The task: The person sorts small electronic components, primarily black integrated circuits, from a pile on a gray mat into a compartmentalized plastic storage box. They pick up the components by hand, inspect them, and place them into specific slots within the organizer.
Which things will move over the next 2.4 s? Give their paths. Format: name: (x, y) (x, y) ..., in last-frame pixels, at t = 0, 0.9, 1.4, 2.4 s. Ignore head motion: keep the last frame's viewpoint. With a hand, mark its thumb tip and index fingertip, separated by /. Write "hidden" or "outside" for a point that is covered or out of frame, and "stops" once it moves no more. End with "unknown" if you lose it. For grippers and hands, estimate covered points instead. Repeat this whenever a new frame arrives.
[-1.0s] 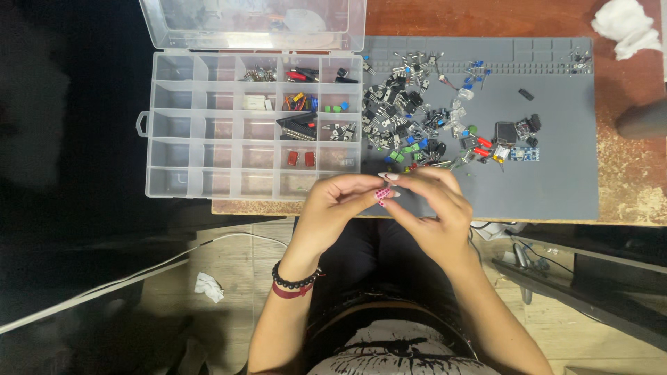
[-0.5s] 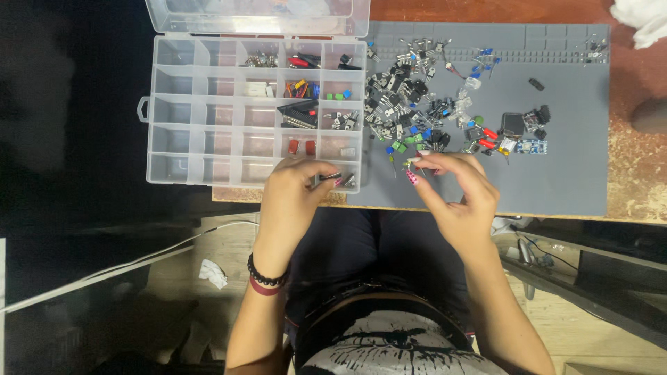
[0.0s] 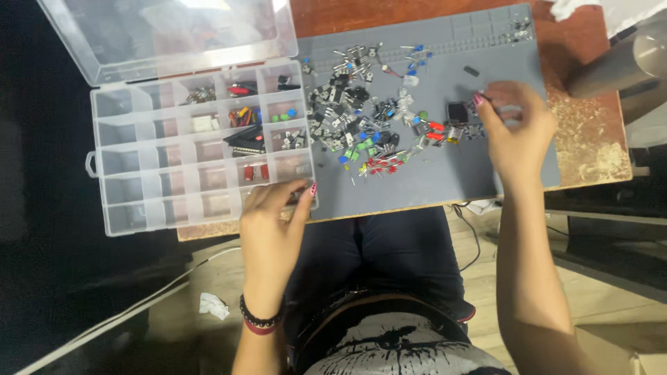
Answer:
black integrated circuit chip: (471, 71) hidden hidden (361, 169)
left hand: (310, 194)/(306, 185) (349, 200)/(348, 188) (346, 186)/(349, 162) (353, 184)/(347, 165)
right hand: (483, 102)/(488, 89) (448, 94)/(442, 100) (363, 168)/(359, 181) (374, 175)/(372, 173)

